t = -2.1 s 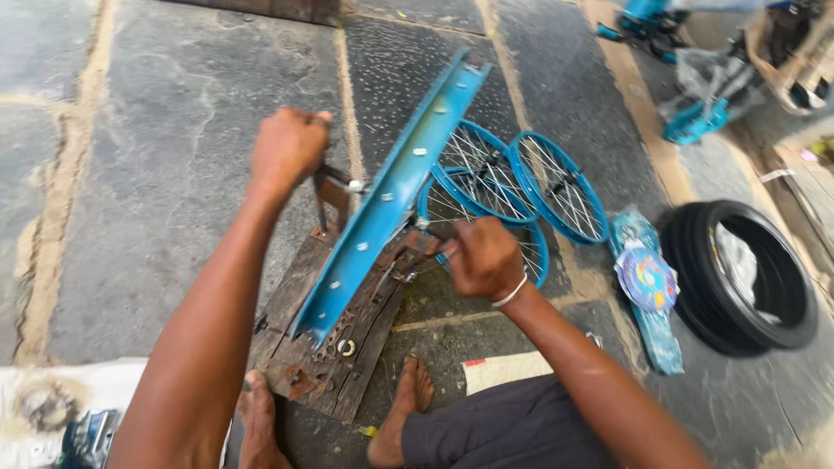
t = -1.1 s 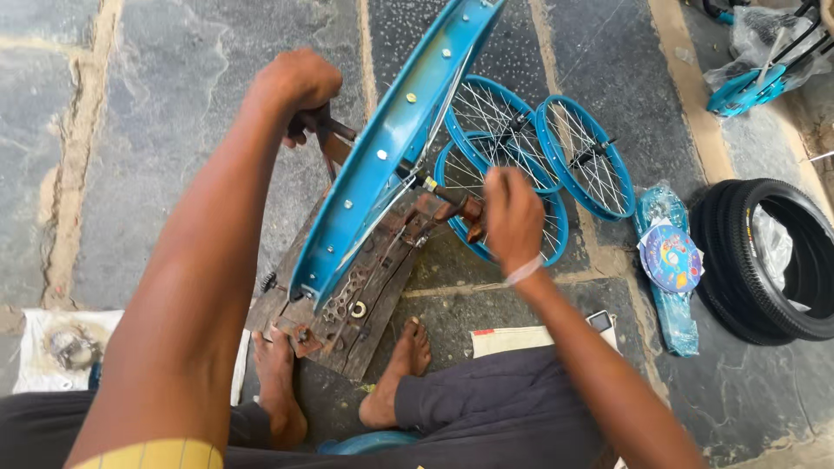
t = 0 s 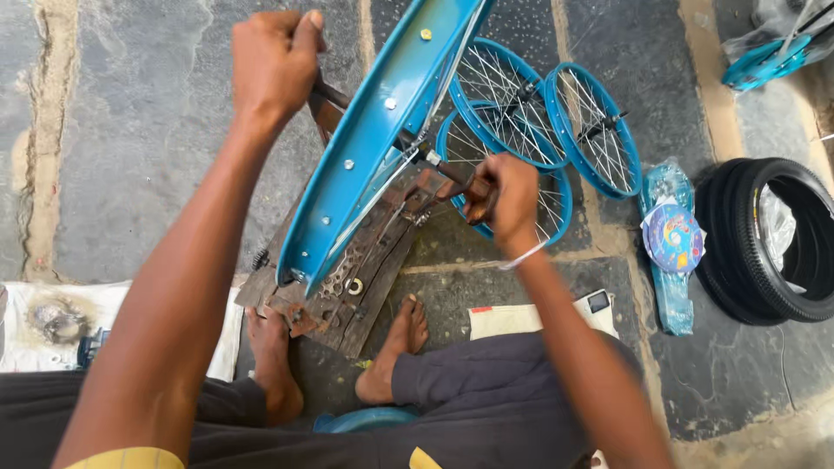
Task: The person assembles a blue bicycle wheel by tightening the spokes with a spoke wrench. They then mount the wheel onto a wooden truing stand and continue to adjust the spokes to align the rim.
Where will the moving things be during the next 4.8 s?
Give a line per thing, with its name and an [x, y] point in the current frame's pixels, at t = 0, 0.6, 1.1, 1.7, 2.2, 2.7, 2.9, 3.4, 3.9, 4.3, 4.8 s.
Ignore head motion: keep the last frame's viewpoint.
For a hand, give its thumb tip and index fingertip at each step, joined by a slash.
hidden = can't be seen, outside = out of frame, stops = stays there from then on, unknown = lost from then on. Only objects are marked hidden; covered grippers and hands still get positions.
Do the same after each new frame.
round metal spoke wrench: [353, 287] [353, 287] [353, 287] [353, 287] [353, 287] [365, 278] [404, 267] [432, 218] [435, 216] stops
rusty truing stand clamp knob: [480, 195] [488, 194] [483, 185] [495, 187] stops
right hand: [495, 154]/[485, 171] [497, 157]/[495, 159] [485, 161]/[485, 173] [479, 76]/[468, 34] [393, 291]/[392, 275] [375, 300]/[367, 277] [394, 261]/[396, 266] [379, 204]/[408, 226] stops

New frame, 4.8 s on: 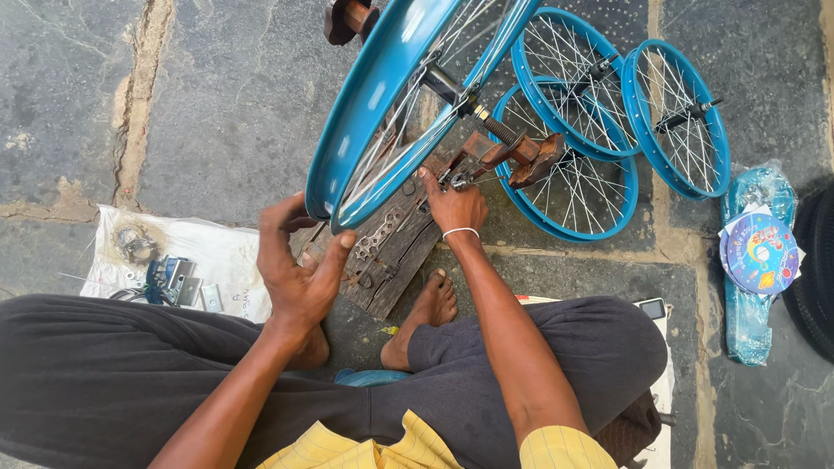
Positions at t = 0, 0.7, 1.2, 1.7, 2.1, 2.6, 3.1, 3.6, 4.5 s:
blue spoked bicycle wheel: [424, 89] [473, 66] [465, 69] [470, 58] [478, 64] [480, 62] [476, 63] [479, 58] [474, 74]
round metal spoke wrench: [460, 181] [457, 209] [483, 122] [446, 114] [451, 120] [478, 135] [475, 119] [472, 130] [469, 126]
left hand: [349, 233]/[311, 202] [378, 208]/[355, 136] [402, 161]/[363, 76] [411, 166]/[370, 79] [417, 169]/[381, 94] [431, 164]/[411, 112] [427, 157]/[407, 94] [426, 149]/[397, 87] [432, 167]/[397, 91]
right hand: [419, 173]/[451, 201] [429, 224]/[438, 200] [409, 140]/[453, 106] [404, 143]/[398, 85] [378, 114]/[409, 73] [434, 138]/[441, 101] [401, 144]/[423, 111] [406, 126]/[431, 92] [421, 138]/[405, 65]

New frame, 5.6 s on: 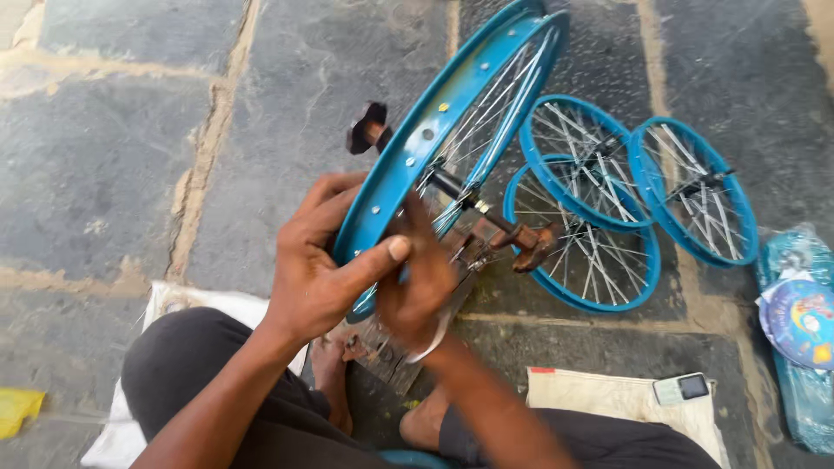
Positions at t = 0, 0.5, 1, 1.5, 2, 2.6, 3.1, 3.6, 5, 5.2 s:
blue spoked bicycle wheel: [451, 159] [455, 158] [456, 160] [459, 156] [439, 154] [448, 146] [450, 148] [441, 156] [454, 152] [466, 150]
round metal spoke wrench: hidden hidden hidden hidden [400, 209] [403, 214] [417, 209] [400, 217] [411, 228] [409, 268]
left hand: [401, 246]/[386, 187] [406, 249]/[389, 191] [410, 250]/[394, 191] [412, 243]/[391, 188] [396, 237]/[373, 185] [399, 238]/[372, 180] [404, 252]/[384, 200] [396, 252]/[374, 197] [399, 246]/[367, 191] [404, 250]/[388, 194]
right hand: [377, 228]/[398, 195] [386, 231]/[408, 202] [381, 234]/[399, 204] [388, 222]/[412, 195] [371, 220]/[400, 197] [375, 220]/[405, 189] [421, 224]/[428, 200] [391, 232]/[376, 172] [376, 214]/[398, 180] [379, 243]/[405, 208]

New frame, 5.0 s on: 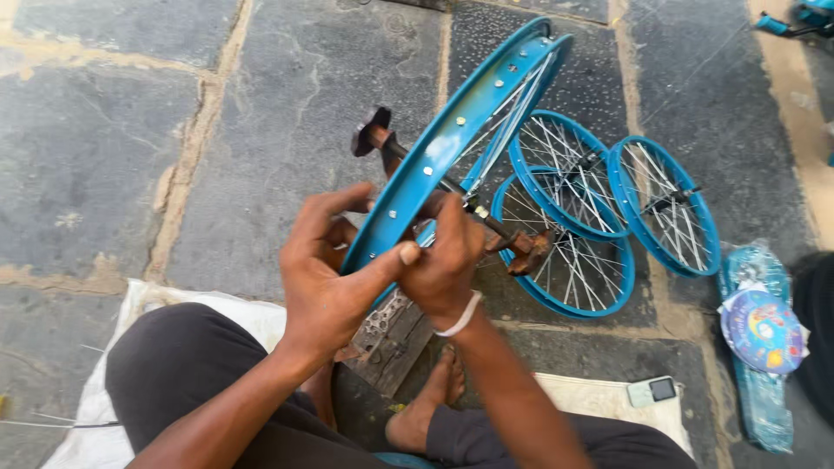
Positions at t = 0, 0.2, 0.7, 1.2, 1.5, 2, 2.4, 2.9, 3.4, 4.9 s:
blue spoked bicycle wheel: [456, 163] [468, 162] [463, 157] [457, 159] [446, 161] [428, 155] [428, 155] [417, 168] [422, 170] [440, 177]
round metal spoke wrench: [424, 232] [421, 270] [422, 248] [424, 229] [418, 213] [449, 245] [463, 241] [460, 248] [458, 249] [412, 236]
left hand: [412, 248]/[382, 194] [418, 253]/[405, 198] [410, 249]/[394, 199] [410, 242]/[382, 197] [420, 229]/[396, 165] [263, 237]/[289, 241] [305, 266]/[311, 265] [363, 292]/[350, 278] [396, 163]/[365, 151] [397, 262]/[369, 198]
right hand: [391, 217]/[412, 186] [394, 245]/[419, 212] [386, 245]/[411, 210] [385, 216]/[412, 187] [405, 216]/[418, 188] [427, 260]/[443, 279] [424, 235]/[454, 264] [424, 239]/[456, 257] [424, 241]/[450, 253] [391, 235]/[395, 201]

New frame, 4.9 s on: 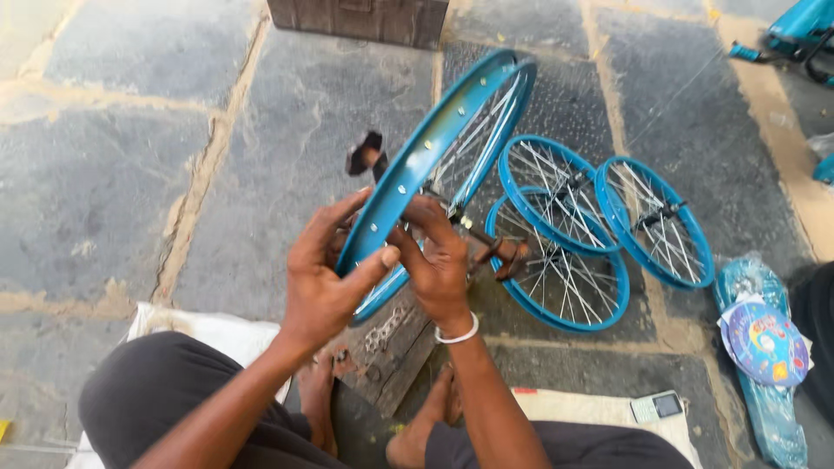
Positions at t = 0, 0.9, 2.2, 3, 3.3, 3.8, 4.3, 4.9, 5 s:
blue spoked bicycle wheel: [437, 182] [455, 171] [453, 161] [457, 158] [452, 166] [454, 168] [452, 157] [456, 153] [461, 158]
round metal spoke wrench: [408, 229] [424, 224] [415, 220] [419, 227] [412, 227] [420, 228] [425, 217] stops
left hand: [394, 251]/[369, 194] [412, 252]/[394, 204] [400, 244]/[374, 186] [407, 242]/[394, 206] [406, 238]/[386, 192] [406, 238]/[381, 196] [408, 232]/[385, 193] [410, 226]/[391, 195] [410, 224]/[382, 188]
right hand: [389, 228]/[392, 198] [401, 228]/[414, 200] [401, 228]/[415, 200] [404, 224]/[413, 192] [376, 232]/[406, 206] [385, 212]/[408, 182] [392, 208]/[407, 184] [399, 214]/[403, 176] [389, 202]/[412, 178]

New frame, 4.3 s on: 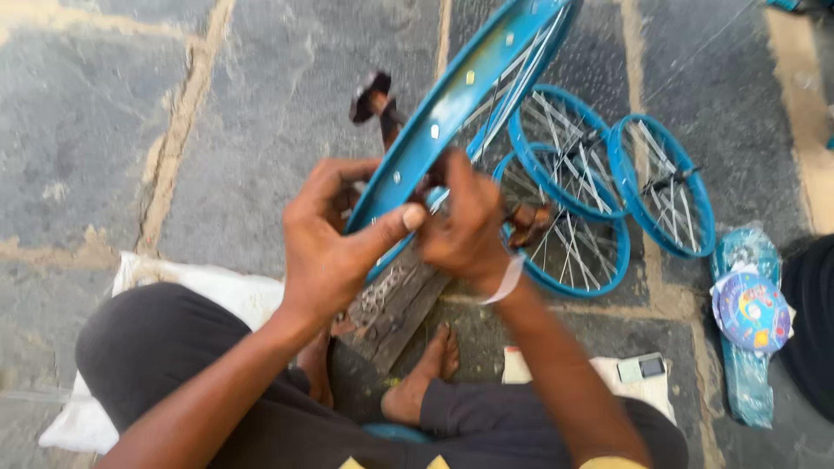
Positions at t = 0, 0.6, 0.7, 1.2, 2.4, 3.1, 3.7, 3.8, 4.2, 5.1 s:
blue spoked bicycle wheel: [459, 128] [466, 123] [471, 128] [458, 123] [418, 147] [419, 154] [410, 145] [412, 146] [474, 133] [466, 152]
round metal spoke wrench: [434, 198] [437, 195] [436, 198] [451, 144] [459, 232] [457, 229] [453, 233] [454, 236] [425, 227] [423, 217]
left hand: [416, 217]/[390, 171] [419, 210]/[397, 173] [419, 208]/[387, 165] [443, 159]/[419, 76] [360, 280]/[343, 260] [404, 147]/[371, 86] [355, 274]/[334, 260] [348, 277]/[323, 265] [391, 268]/[374, 200] [414, 258]/[390, 205]
right hand: [398, 187]/[415, 160] [406, 194]/[410, 151] [393, 180]/[419, 153] [450, 173]/[455, 153] [422, 218]/[442, 238] [421, 214]/[441, 236] [418, 220]/[442, 227] [416, 227]/[443, 238] [411, 250]/[431, 219] [411, 225]/[395, 170]

